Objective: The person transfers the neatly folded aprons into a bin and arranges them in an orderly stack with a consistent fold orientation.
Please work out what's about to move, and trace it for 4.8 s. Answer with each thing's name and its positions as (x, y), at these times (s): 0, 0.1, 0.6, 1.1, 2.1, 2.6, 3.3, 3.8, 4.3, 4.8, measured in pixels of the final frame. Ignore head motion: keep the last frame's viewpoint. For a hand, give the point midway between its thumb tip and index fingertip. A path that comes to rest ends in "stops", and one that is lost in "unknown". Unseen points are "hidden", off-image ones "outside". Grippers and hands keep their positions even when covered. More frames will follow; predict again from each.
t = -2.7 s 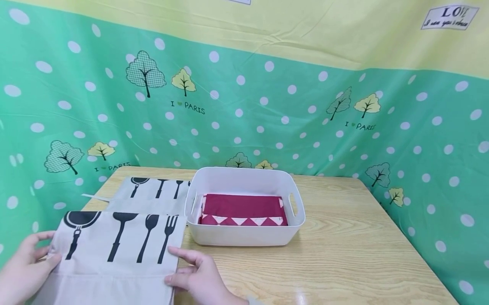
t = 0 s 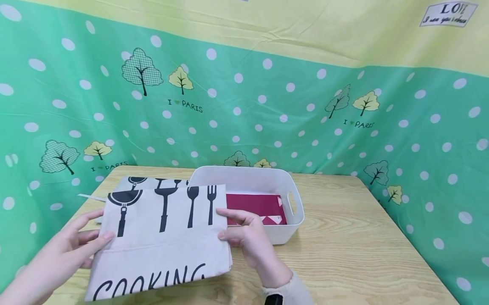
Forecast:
folded white apron with black utensil print: (162, 239) (164, 239) (175, 230) (185, 226) (207, 215) (215, 213) (224, 208) (228, 202) (233, 195) (236, 189)
left hand: (105, 222) (107, 222) (113, 220) (123, 217) (149, 207) (161, 204) (172, 201) (179, 194) (185, 186) (190, 178)
right hand: (214, 224) (216, 222) (228, 217) (236, 213) (256, 206) (264, 202) (270, 200) (275, 198) (278, 192) (279, 185)

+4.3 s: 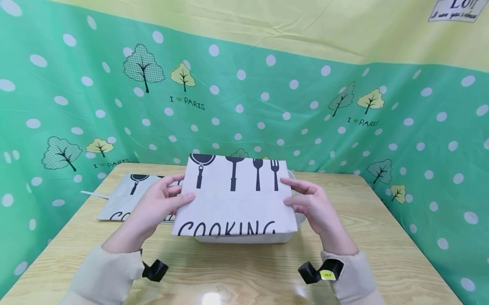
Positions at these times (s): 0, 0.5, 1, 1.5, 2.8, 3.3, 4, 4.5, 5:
folded white apron with black utensil print: (235, 194) (238, 188) (239, 185) (243, 182) (245, 201) (245, 208) stops
left hand: (187, 185) (192, 177) (194, 172) (198, 168) (200, 177) (198, 176) (196, 171) (195, 175) (191, 186)
right hand: (281, 191) (282, 184) (281, 179) (284, 176) (284, 182) (283, 187) (279, 178) (275, 181) (262, 199)

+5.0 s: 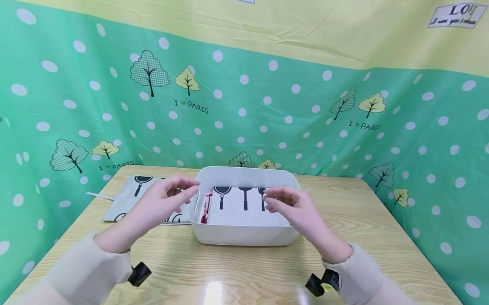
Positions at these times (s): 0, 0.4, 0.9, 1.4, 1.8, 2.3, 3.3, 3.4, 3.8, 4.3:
left hand: (195, 187) (190, 199) (182, 208) (175, 212) (168, 212) (162, 208) (155, 203) (156, 202) (158, 199) (152, 196)
right hand: (264, 200) (252, 213) (238, 227) (228, 236) (222, 240) (213, 245) (187, 252) (186, 251) (180, 251) (176, 248)

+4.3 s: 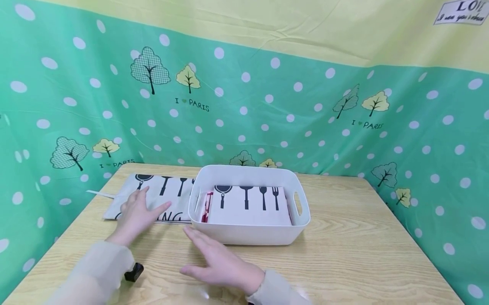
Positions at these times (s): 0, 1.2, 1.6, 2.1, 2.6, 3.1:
folded white apron with black utensil print: (155, 197) (155, 196) (156, 196) (153, 200) (150, 207) (145, 216)
left hand: (153, 195) (141, 202) (140, 204) (136, 208) (130, 213) (124, 222)

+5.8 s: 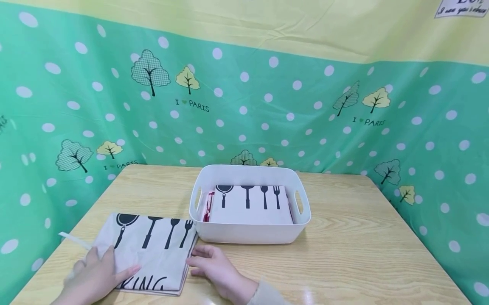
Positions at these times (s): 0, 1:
left hand: (119, 260) (114, 249)

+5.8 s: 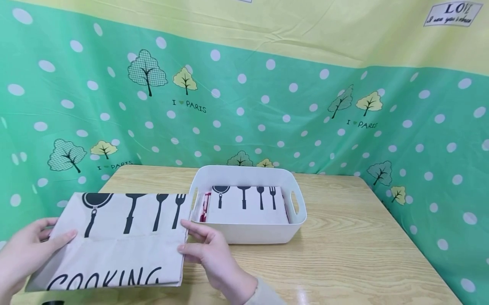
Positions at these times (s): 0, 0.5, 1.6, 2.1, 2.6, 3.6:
folded white apron with black utensil print: (118, 238) (129, 227) (161, 208) (176, 200) (187, 194) (217, 183)
right hand: (175, 236) (189, 223) (223, 198) (235, 191) (244, 187) (269, 180)

